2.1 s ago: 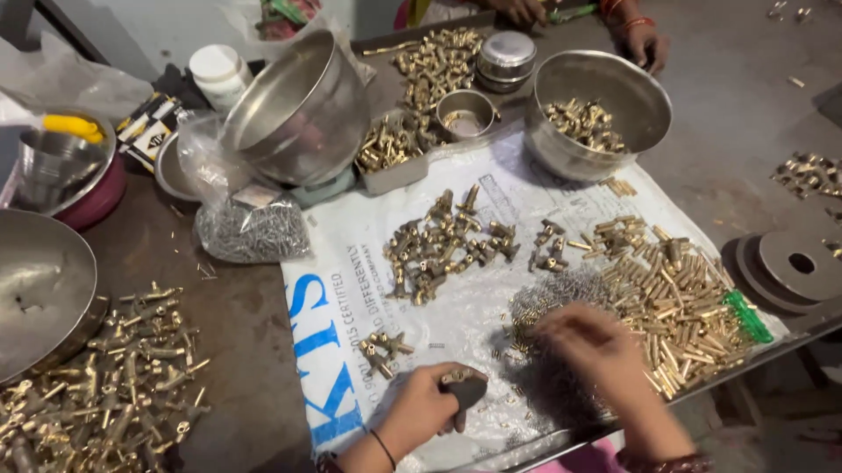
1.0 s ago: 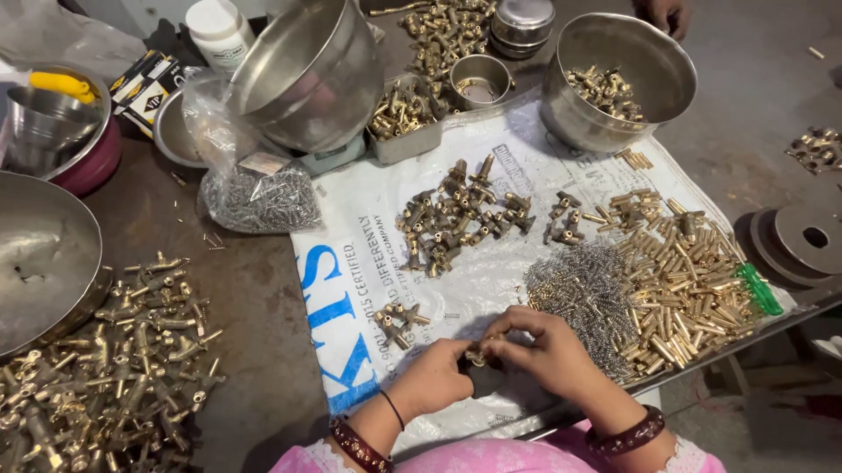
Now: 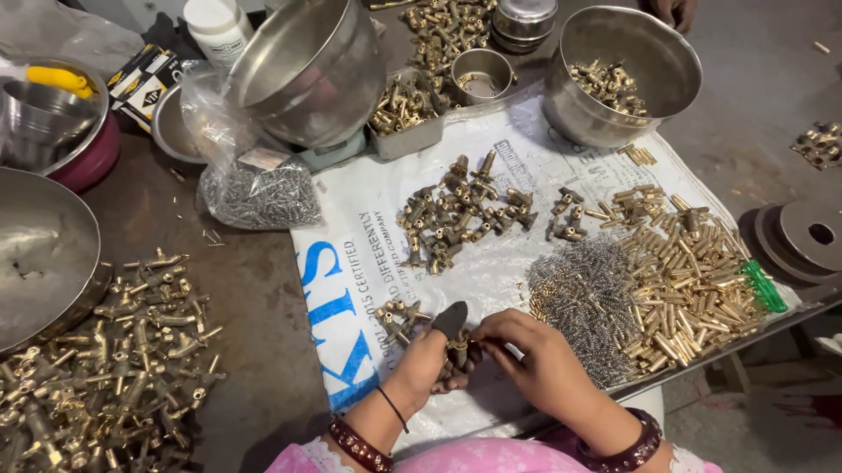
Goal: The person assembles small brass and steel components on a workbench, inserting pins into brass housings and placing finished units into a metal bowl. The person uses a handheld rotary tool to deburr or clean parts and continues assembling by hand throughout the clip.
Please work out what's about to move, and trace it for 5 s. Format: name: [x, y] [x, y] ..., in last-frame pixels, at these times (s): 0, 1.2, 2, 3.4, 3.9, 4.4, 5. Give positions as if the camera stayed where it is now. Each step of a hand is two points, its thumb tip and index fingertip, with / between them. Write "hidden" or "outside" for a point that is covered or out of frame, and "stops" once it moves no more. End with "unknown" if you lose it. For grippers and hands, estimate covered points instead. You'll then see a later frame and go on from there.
handful of brass housings: [457, 356] [468, 367] [468, 347] [477, 340] [463, 359] stops
left hand: [454, 317]/[472, 348] [473, 363]/[497, 345] [471, 364]/[485, 346] [476, 359]/[495, 337] [481, 331]/[492, 349] [468, 313]/[484, 343] [460, 309]/[475, 337]
right hand: [485, 353]/[481, 339] [559, 253]/[558, 242] [483, 335]/[483, 323] [502, 320]/[496, 310] [512, 316]/[508, 301] [502, 325]/[500, 310] [493, 333]/[485, 319]

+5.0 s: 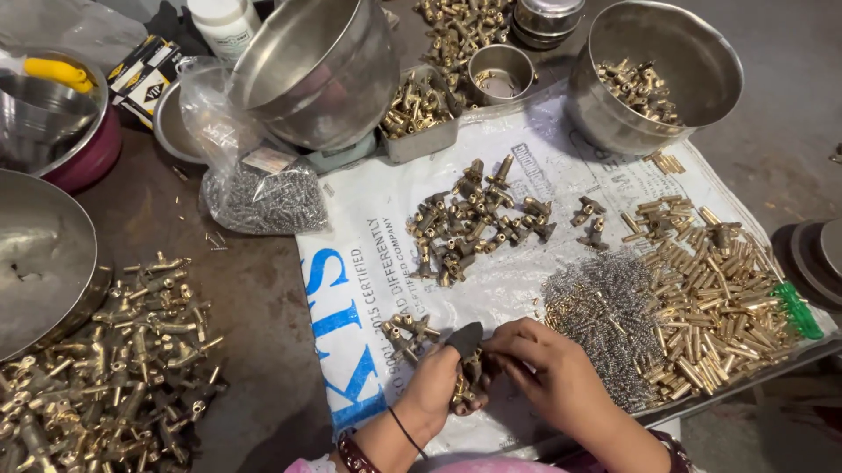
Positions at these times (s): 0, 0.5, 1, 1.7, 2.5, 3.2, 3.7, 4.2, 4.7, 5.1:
handful of brass housings: [467, 381] [463, 386] [467, 392] [462, 376] [473, 372] [474, 357] [477, 359] [482, 365] [481, 358] [460, 380]
T-shaped brass housing: [587, 210] [587, 210] [587, 210] [565, 266] hidden hidden hidden hidden hidden hidden
left hand: [468, 330]/[483, 361] [469, 333]/[482, 361] [478, 347]/[491, 381] [472, 328]/[500, 330] [489, 389]/[493, 372] [490, 371]/[488, 353] [492, 376]/[505, 367] [485, 385]/[500, 369] [475, 384]/[495, 364] [477, 349]/[492, 368]
right hand: [503, 362]/[495, 347] [489, 378]/[492, 365] [495, 375]/[501, 365] [567, 274]/[562, 259] [543, 317]/[537, 297] [540, 316]/[534, 313] [632, 222]/[637, 211] [502, 345]/[496, 345] [504, 355]/[485, 346] [526, 323]/[518, 298]

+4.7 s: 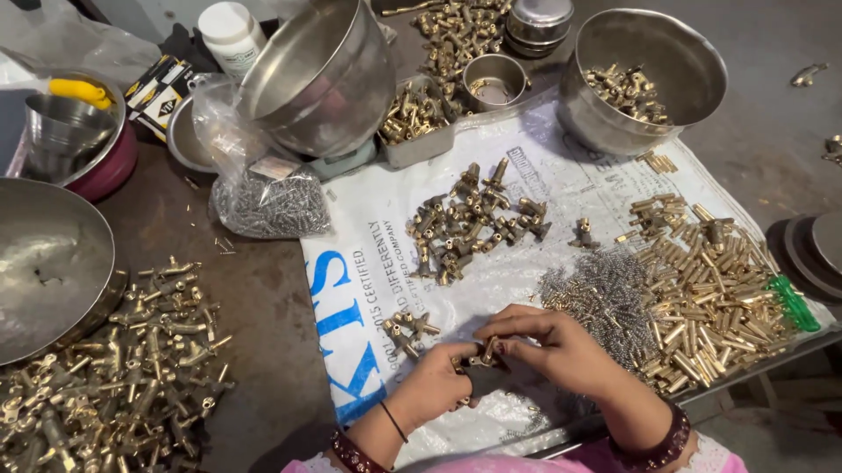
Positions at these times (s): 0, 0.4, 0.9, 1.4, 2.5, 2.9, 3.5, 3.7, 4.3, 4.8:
handful of brass housings: [483, 356] [462, 377] [460, 374] [461, 371] [458, 379] [463, 378] [465, 382] [471, 387] [464, 373] [468, 375]
left hand: [477, 381]/[496, 362] [477, 346]/[493, 365] [462, 324]/[482, 363] [456, 321]/[484, 358] [458, 327]/[484, 359] [468, 330]/[487, 366] [476, 336]/[490, 372] [483, 339]/[497, 379] [468, 327]/[487, 364] [472, 326]/[491, 362]
right hand: [503, 350]/[485, 342] [523, 319]/[515, 295] [521, 346]/[519, 330] [522, 370]/[513, 354] [524, 367]/[521, 356] [528, 293]/[521, 290] [493, 280]/[481, 265] [657, 253]/[646, 246] [576, 294]/[572, 276] [545, 305]/[540, 291]

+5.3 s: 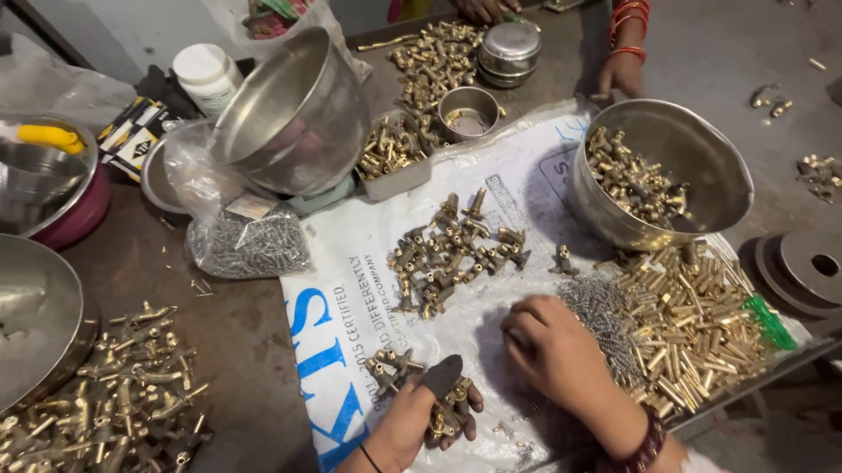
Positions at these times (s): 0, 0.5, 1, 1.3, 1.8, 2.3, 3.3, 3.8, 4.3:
handful of brass housings: [449, 413] [446, 411] [440, 410] [444, 412] [441, 422] [303, 429] hidden hidden hidden
small cluster of brass housings: [392, 371] [392, 371] [392, 371] [392, 371] [392, 371] [392, 371] [378, 362] [390, 391] outside
left hand: [452, 359]/[473, 399] [445, 358]/[468, 393] [440, 353]/[459, 386] [449, 365]/[463, 388] [454, 373]/[468, 397] [318, 448]/[320, 412] [382, 417]/[390, 356] [369, 367]/[409, 369] outside/[374, 462]
right hand: [509, 341]/[513, 324] [491, 370]/[484, 355] [467, 397]/[470, 384] [466, 399]/[467, 387] [463, 406]/[472, 395] [527, 388]/[524, 383] [519, 402]/[521, 391] [524, 402]/[525, 393] [519, 409]/[520, 398]

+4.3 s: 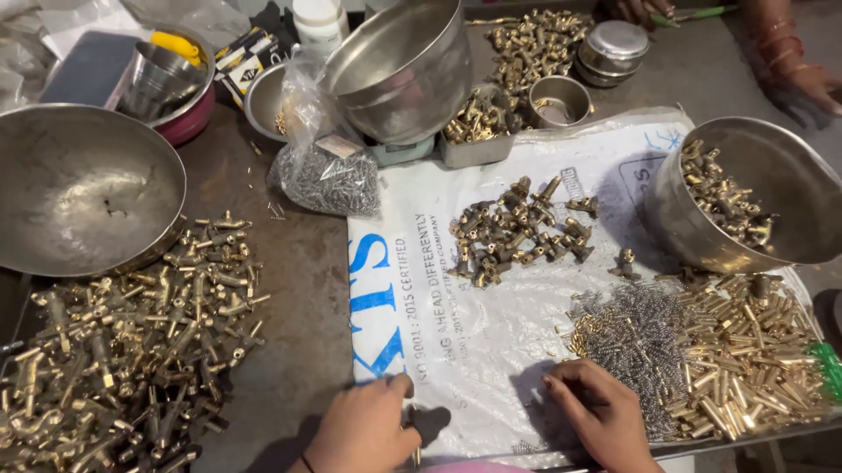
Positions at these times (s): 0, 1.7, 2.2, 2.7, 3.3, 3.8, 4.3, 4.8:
small cluster of brass housings: [409, 418] [377, 350] hidden hidden hidden hidden hidden hidden
loose pile of brass housings: [518, 230] [518, 230] [518, 230] [518, 230] [521, 201] [524, 214] [534, 251] [506, 271]
left hand: [432, 428]/[411, 397] [358, 323]/[381, 325] unknown

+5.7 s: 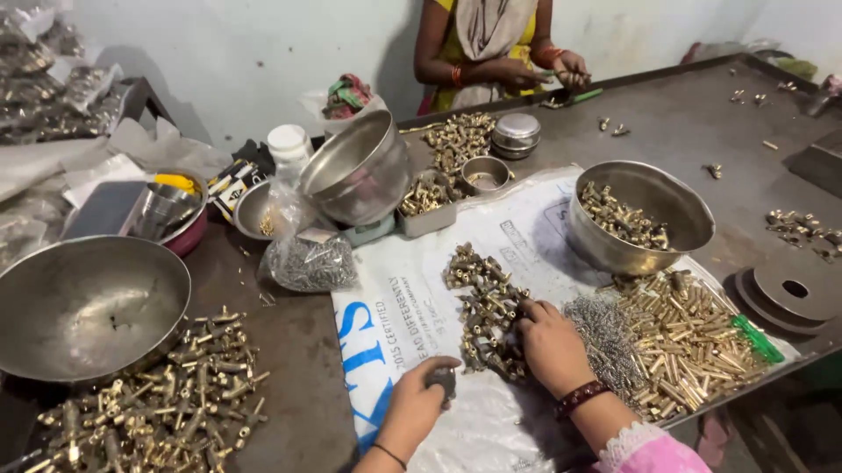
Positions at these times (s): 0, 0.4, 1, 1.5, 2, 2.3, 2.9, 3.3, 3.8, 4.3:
few brass housings: [445, 374] [439, 384] [492, 398] [481, 419] [480, 438] [484, 423] [477, 413] [481, 412] [499, 426] [475, 417]
left hand: [439, 384]/[453, 364] [444, 406]/[442, 364] [496, 415]/[506, 408] [495, 431]/[499, 408] [484, 455]/[488, 423] [505, 437]/[505, 419] [500, 423]/[501, 411] [501, 422]/[507, 411] [502, 449]/[517, 421] [473, 376]/[492, 410]
right hand: [527, 334]/[523, 327] [532, 335]/[529, 323] [522, 387]/[518, 373] [501, 410]/[500, 399] [498, 408]/[499, 401] [523, 402]/[524, 381] [619, 287]/[610, 278] [581, 308]/[579, 298] [518, 403]/[514, 389] [535, 429]/[524, 414]

